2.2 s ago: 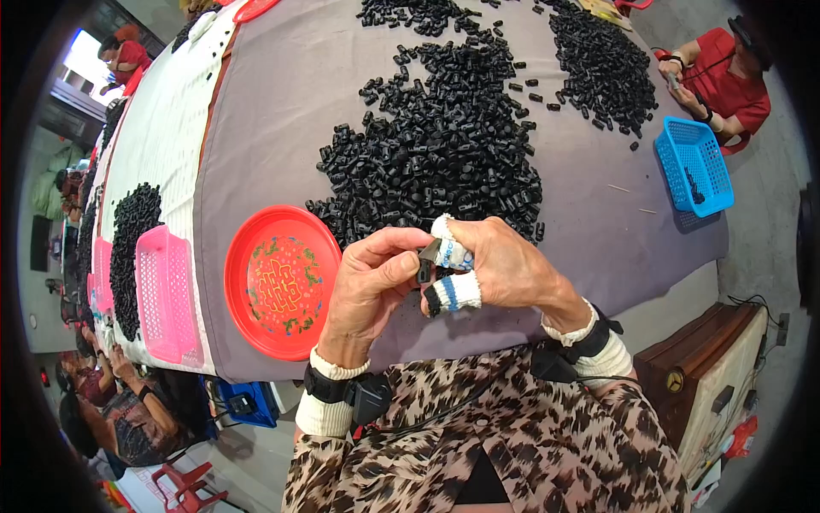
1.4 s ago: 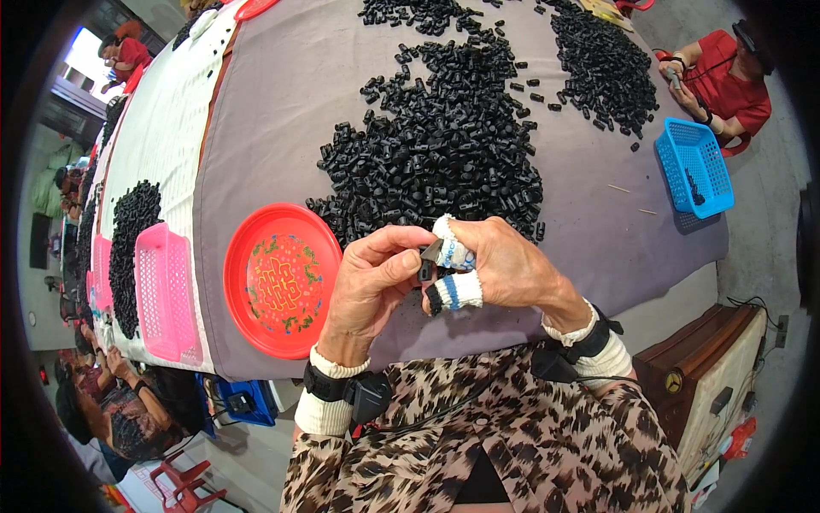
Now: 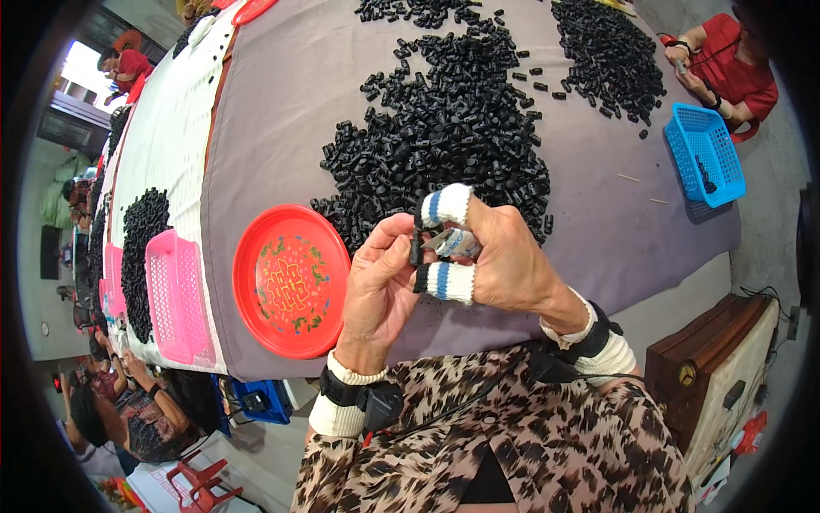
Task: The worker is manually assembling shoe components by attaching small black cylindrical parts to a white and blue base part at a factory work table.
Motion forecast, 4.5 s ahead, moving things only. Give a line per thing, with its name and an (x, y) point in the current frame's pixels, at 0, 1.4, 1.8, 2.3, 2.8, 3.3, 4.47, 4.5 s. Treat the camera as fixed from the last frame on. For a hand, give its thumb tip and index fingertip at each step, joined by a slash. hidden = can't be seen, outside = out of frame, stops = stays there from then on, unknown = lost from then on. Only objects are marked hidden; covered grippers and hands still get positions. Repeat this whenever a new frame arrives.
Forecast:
small black cylindrical plastic part: (415, 250) (424, 254) (426, 259) (429, 252) (429, 257) (434, 264) (418, 251) (418, 251)
left hand: (399, 239)/(409, 217) (402, 246)/(419, 226) (406, 249)/(420, 231) (409, 245)/(425, 221) (411, 251)/(426, 226) (416, 253)/(428, 233) (402, 245)/(409, 216) (403, 244)/(408, 215)
right hand: (427, 268)/(436, 225) (431, 286)/(447, 250) (428, 286)/(452, 246) (431, 289)/(448, 253) (434, 293)/(450, 254) (433, 290)/(456, 254) (435, 275)/(434, 229) (437, 273)/(432, 228)

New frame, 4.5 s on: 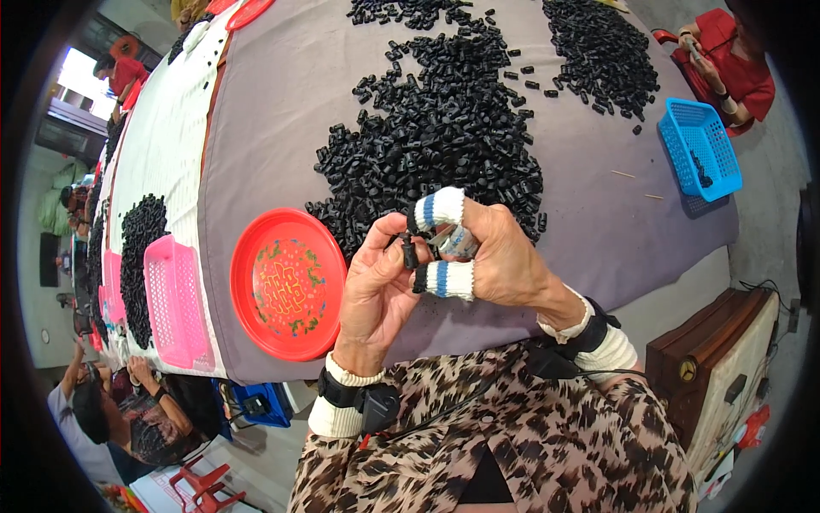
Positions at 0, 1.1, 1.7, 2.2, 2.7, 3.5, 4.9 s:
small black cylindrical plastic part: (410, 251) (413, 245) (420, 253) (420, 253) (421, 257) (423, 260) (428, 263)
left hand: (394, 245)/(400, 216) (396, 243)/(407, 215) (401, 245)/(417, 224) (402, 244)/(416, 222) (404, 248)/(418, 227) (403, 251)/(418, 229) (409, 251)/(422, 231)
right hand: (429, 273)/(422, 228) (422, 265)/(432, 221) (426, 279)/(444, 242) (427, 277)/(447, 241) (426, 280)/(448, 243) (428, 287)/(446, 248) (430, 284)/(452, 249)

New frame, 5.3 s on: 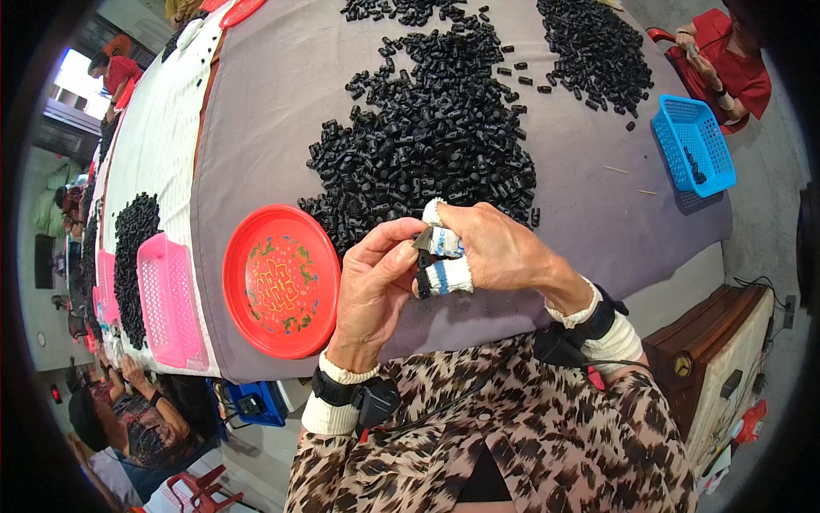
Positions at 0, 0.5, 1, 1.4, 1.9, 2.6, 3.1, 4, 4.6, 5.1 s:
small black cylindrical plastic part: (424, 256) (416, 252) (419, 253) (420, 254) (423, 255) (411, 245) (412, 248) stops
left hand: (405, 245)/(416, 223) (397, 242)/(411, 220) (400, 242)/(414, 221) (401, 241)/(415, 222) (405, 241)/(419, 222) (395, 238)/(400, 216) (406, 245)/(398, 220) (405, 241)/(406, 221) (396, 238)/(410, 216) unknown
right hand: (424, 279)/(443, 240) (421, 277)/(441, 237) (423, 281)/(446, 239) (425, 280)/(447, 238) (426, 278)/(449, 240) (420, 270)/(419, 221) (416, 258)/(425, 220) (421, 255)/(428, 218) (415, 268)/(437, 232) (419, 269)/(438, 235)

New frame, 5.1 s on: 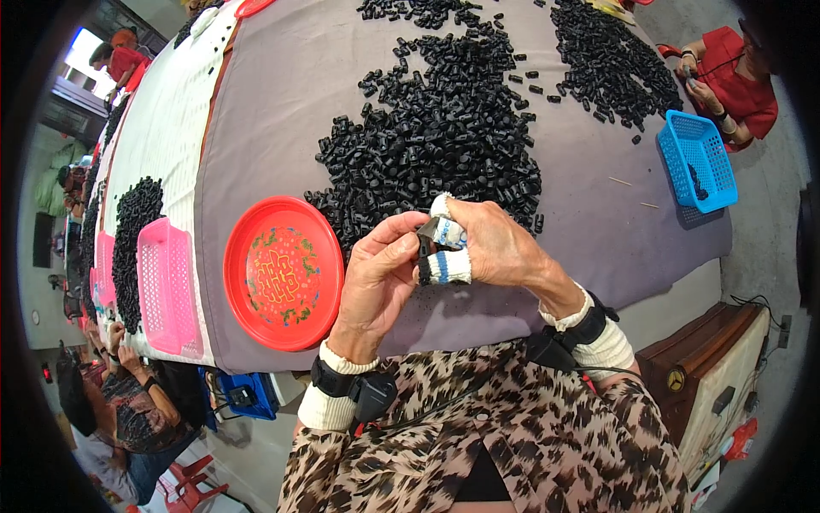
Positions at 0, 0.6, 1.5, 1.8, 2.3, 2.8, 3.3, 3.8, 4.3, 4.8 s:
small knife with cloth-wrapped handle: (441, 231) (444, 233) (444, 239) (447, 235) (441, 236) (440, 245) (445, 234) (435, 234) (475, 198) (480, 206)
small black cylindrical plastic part: (423, 246) (427, 248) (430, 251) (421, 242) (423, 249) (425, 245) (412, 244) (318, 269) (270, 282) (270, 282)
right hand: (425, 266)/(445, 234) (425, 269)/(445, 238) (424, 272)/(449, 239) (423, 274)/(443, 239) (423, 272)/(443, 239) (423, 273)/(443, 241) (417, 269)/(422, 224) (414, 255)/(418, 230) (471, 216)/(469, 212) (480, 222)/(473, 217)

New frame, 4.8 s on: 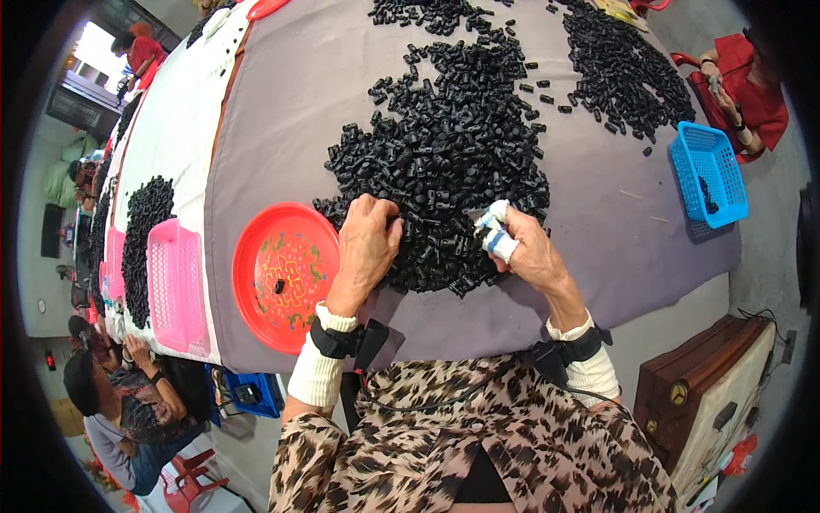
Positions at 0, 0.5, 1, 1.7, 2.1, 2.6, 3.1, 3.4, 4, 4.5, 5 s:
small knife with cloth-wrapped handle: (486, 219) (434, 201) (441, 216) (457, 206) (467, 216) (462, 233) (465, 239) (466, 233) (468, 230) (458, 236) (456, 241)
small black cylindrical plastic part: hidden (389, 225) (398, 229) (422, 221) (413, 230) (413, 241) (425, 241) (427, 237) (426, 237) (429, 247) (435, 252)
left hand: (397, 221)/(393, 211) (371, 219)/(389, 197) (376, 222)/(394, 198) (386, 221)/(405, 209) (391, 224)/(409, 211) (391, 235)/(409, 217) (404, 230)/(408, 221) (403, 225)/(419, 212) (399, 224)/(415, 214) (409, 229)/(429, 218) (418, 231)/(434, 219)
right hand: (486, 235)/(478, 230) (420, 229)/(419, 208) (414, 255)/(421, 219) (435, 232)/(430, 208) (431, 248)/(437, 219) (430, 265)/(439, 229) (438, 259)/(447, 223) (437, 256)/(448, 225) (440, 255)/(445, 229) (428, 281)/(452, 243) (429, 285)/(457, 247)

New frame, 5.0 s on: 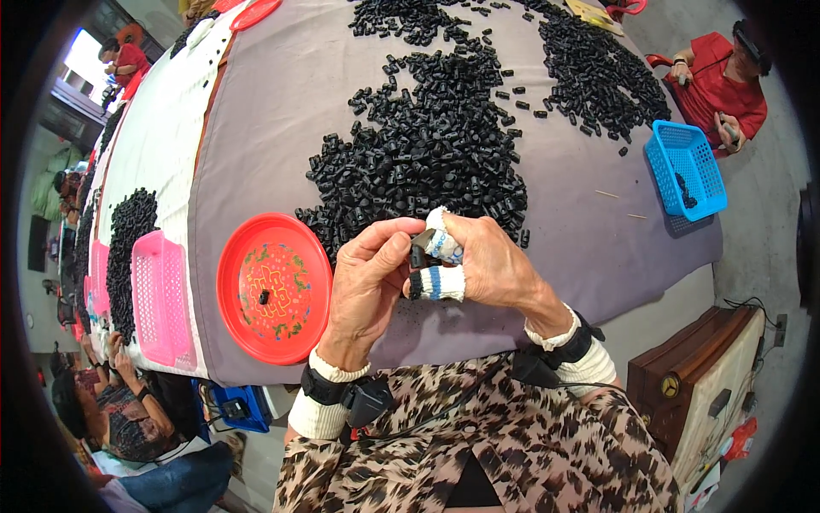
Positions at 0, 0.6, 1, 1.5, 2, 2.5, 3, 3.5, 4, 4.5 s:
small knife with cloth-wrapped handle: (437, 242) (434, 248) (436, 250) (437, 247) (441, 249) (441, 246) (442, 247) (454, 236) (444, 243) (441, 248)
small black cylindrical plastic part: (416, 254) (415, 258) (416, 259) (417, 259) (423, 258) (421, 257) (426, 255) (431, 246) (425, 256) (425, 258)
left hand: (399, 233)/(415, 222) (401, 236)/(414, 225) (400, 237)/(414, 228) (402, 241)/(417, 231) (409, 236)/(421, 228) (406, 244)/(419, 230) (410, 241)/(421, 225) (424, 248)/(421, 225) (407, 244)/(420, 227) (408, 246)/(421, 228)
right hand: (412, 286)/(438, 249) (412, 286)/(436, 254) (413, 282)/(434, 255) (414, 286)/(434, 254) (418, 283)/(436, 254) (416, 281)/(436, 254) (421, 278)/(443, 251) (426, 269)/(444, 240) (423, 278)/(443, 252) (421, 280)/(445, 253)

